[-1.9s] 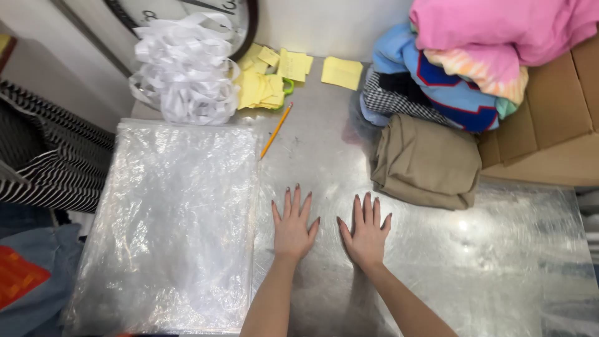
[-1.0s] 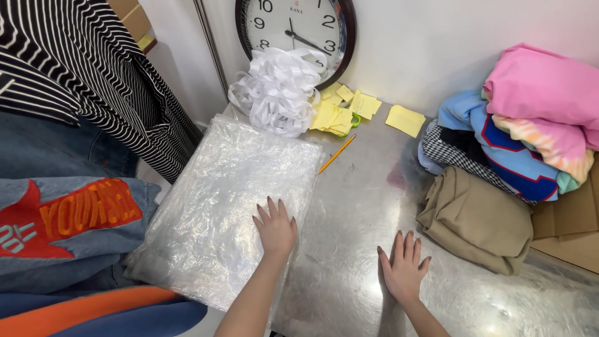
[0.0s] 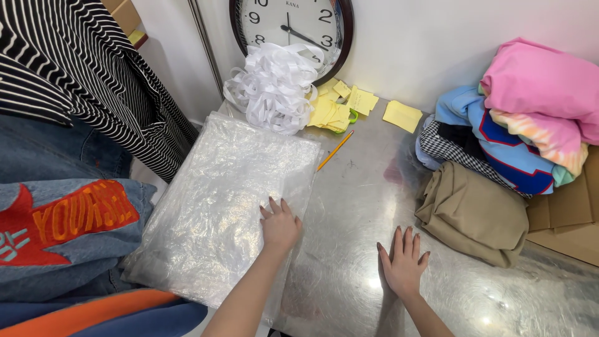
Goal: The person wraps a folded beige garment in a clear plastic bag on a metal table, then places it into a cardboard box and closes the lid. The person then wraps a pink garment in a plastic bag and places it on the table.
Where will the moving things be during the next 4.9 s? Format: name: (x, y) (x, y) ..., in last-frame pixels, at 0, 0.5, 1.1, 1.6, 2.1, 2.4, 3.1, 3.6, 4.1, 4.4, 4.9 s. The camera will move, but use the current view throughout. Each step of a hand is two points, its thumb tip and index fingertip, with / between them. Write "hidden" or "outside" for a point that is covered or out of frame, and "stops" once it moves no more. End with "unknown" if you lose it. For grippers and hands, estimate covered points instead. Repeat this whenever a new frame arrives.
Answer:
folded beige garment: (473, 213) (473, 213) (473, 213) (473, 213) (473, 213) (473, 213) (473, 213) (461, 224) (416, 260) (408, 273) (427, 267)
clear plastic bag: (227, 208) (232, 214) (279, 242) (276, 223) (273, 221) (272, 220) (284, 212) (289, 209) (284, 214) (281, 218) (282, 224)
left hand: (295, 218)/(281, 201) (282, 216)/(287, 215) (301, 322)/(313, 304) (302, 272)/(303, 243) (347, 250)/(338, 249) (349, 248)/(339, 244) (327, 223)/(325, 239) (340, 221)/(337, 234) (342, 227)/(337, 237) (336, 231)/(334, 242) (338, 238)/(334, 247)
right hand: (382, 247)/(398, 229) (387, 235)/(391, 233) (370, 251)/(364, 248) (347, 238)/(369, 216) (352, 243)/(357, 222) (352, 239)/(346, 231) (460, 233)/(452, 242) (466, 233)/(475, 246) (412, 243)/(421, 203) (403, 247)/(402, 230) (458, 255)/(453, 238)

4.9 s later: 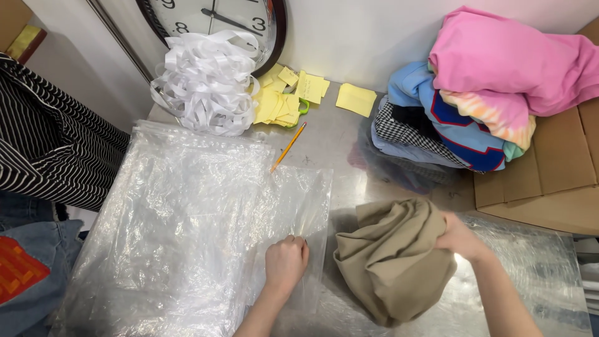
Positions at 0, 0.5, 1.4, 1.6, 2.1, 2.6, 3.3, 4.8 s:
folded beige garment: (393, 259) (362, 262) (324, 269) (320, 251) (309, 243) (315, 247) (288, 235) (251, 224)
clear plastic bag: (239, 239) (239, 239) (256, 236) (254, 226) (248, 236) (255, 237) (265, 230) (252, 232)
left hand: (300, 244)/(297, 254) (308, 241)/(303, 252) (336, 232)/(341, 209) (298, 256)/(296, 244) (284, 299)/(282, 303) (317, 250)/(299, 255) (355, 200)/(349, 203) (279, 298)/(273, 323)
right hand: (421, 246)/(415, 228) (350, 238)/(345, 221) (324, 214)/(305, 187) (315, 218)/(316, 182) (323, 203)/(320, 181) (326, 212)/(326, 188) (333, 229)/(339, 215) (285, 248)/(286, 236)

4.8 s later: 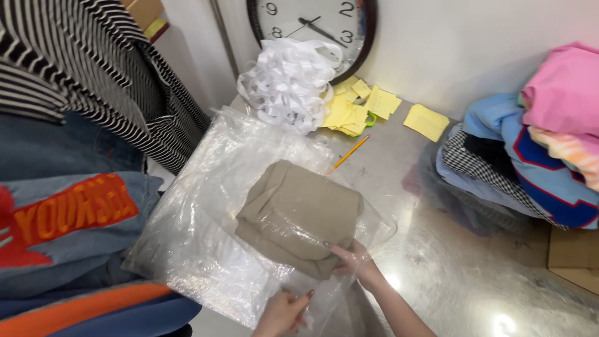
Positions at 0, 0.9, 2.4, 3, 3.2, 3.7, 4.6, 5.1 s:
folded beige garment: (299, 217) (263, 174) (267, 176) (271, 181) stops
clear plastic bag: (299, 225) (285, 204) (280, 194) (284, 190) (284, 190) (281, 193) (294, 209) (266, 200)
left hand: (312, 293)/(302, 315) (317, 295)/(319, 315) (302, 206)/(298, 181) (259, 197)/(242, 179) (301, 189)/(291, 167) (300, 259)/(289, 228) (299, 288)/(310, 276) (231, 243)/(238, 271)
right hand: (329, 247)/(330, 237) (387, 212)/(351, 216) (337, 187)/(351, 166) (330, 202)/(346, 178) (330, 203)/(346, 179) (341, 194)/(359, 176) (395, 207)/(401, 210) (313, 185)/(310, 172)

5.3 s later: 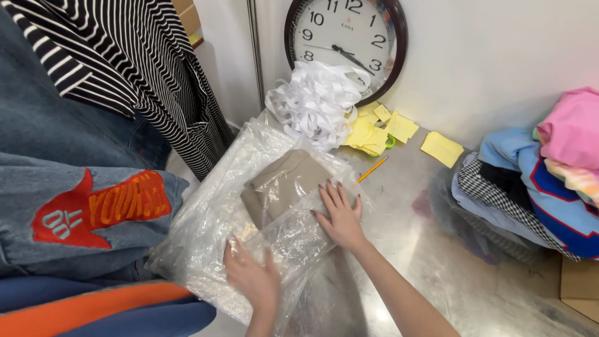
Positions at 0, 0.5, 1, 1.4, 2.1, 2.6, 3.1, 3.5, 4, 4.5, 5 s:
folded beige garment: (290, 195) (291, 196) (296, 191) (296, 191) (294, 192) (329, 266) (331, 267) (311, 263) (262, 211) (264, 202) (271, 199)
clear plastic bag: (293, 208) (292, 193) (305, 194) (303, 195) (300, 198) (335, 266) (334, 264) (311, 263) (259, 210) (264, 194) (279, 195)
left hand: (268, 246)/(233, 238) (310, 242)/(297, 218) (312, 270)/(294, 233) (297, 278)/(291, 245) (256, 251)/(266, 233) (259, 197)/(259, 203) (274, 244)/(268, 259) (262, 220)/(259, 236) (259, 194)/(240, 180) (282, 204)/(265, 184) (282, 203)/(264, 184)
right hand: (314, 211)/(319, 187) (314, 214)/(328, 182) (370, 234)/(364, 198) (365, 214)/(357, 195) (365, 172)/(360, 165) (392, 196)/(391, 199) (368, 250)/(377, 249) (364, 252)/(377, 268) (323, 221)/(337, 210) (287, 223)/(303, 196) (321, 233)/(331, 205)

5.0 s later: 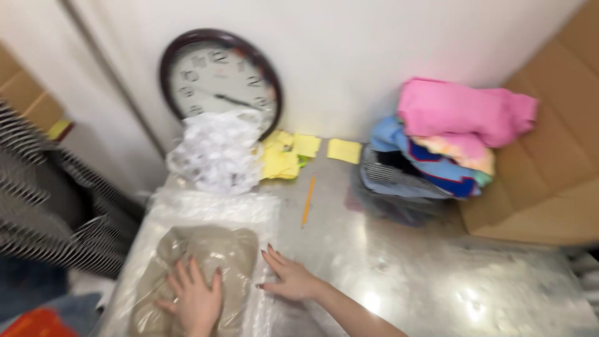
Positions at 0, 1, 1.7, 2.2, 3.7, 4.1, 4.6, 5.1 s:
folded beige garment: (197, 279) (201, 245) stops
clear plastic bag: (198, 276) (206, 233) stops
left hand: (216, 271)/(190, 259) (446, 273)/(423, 251) (596, 251)/(556, 220) outside unknown
right hand: (262, 286)/(265, 251) (517, 282)/(509, 263) outside outside unknown

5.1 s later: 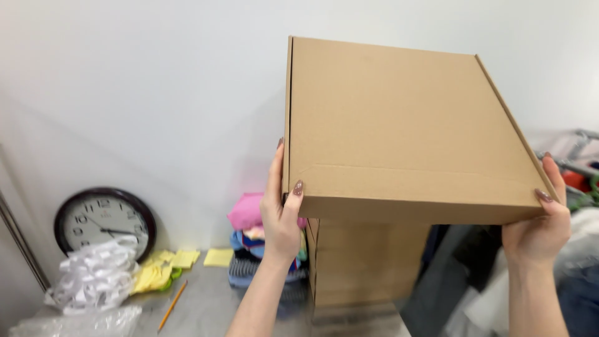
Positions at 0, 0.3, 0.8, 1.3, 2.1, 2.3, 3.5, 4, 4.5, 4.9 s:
flat brown cardboard box: (407, 136) (401, 221) outside hidden hidden hidden hidden hidden hidden outside
left hand: (297, 183)/(280, 148) (282, 269)/(268, 225) outside outside unknown
right hand: (543, 195)/(547, 160) (575, 287)/(567, 236) outside outside unknown

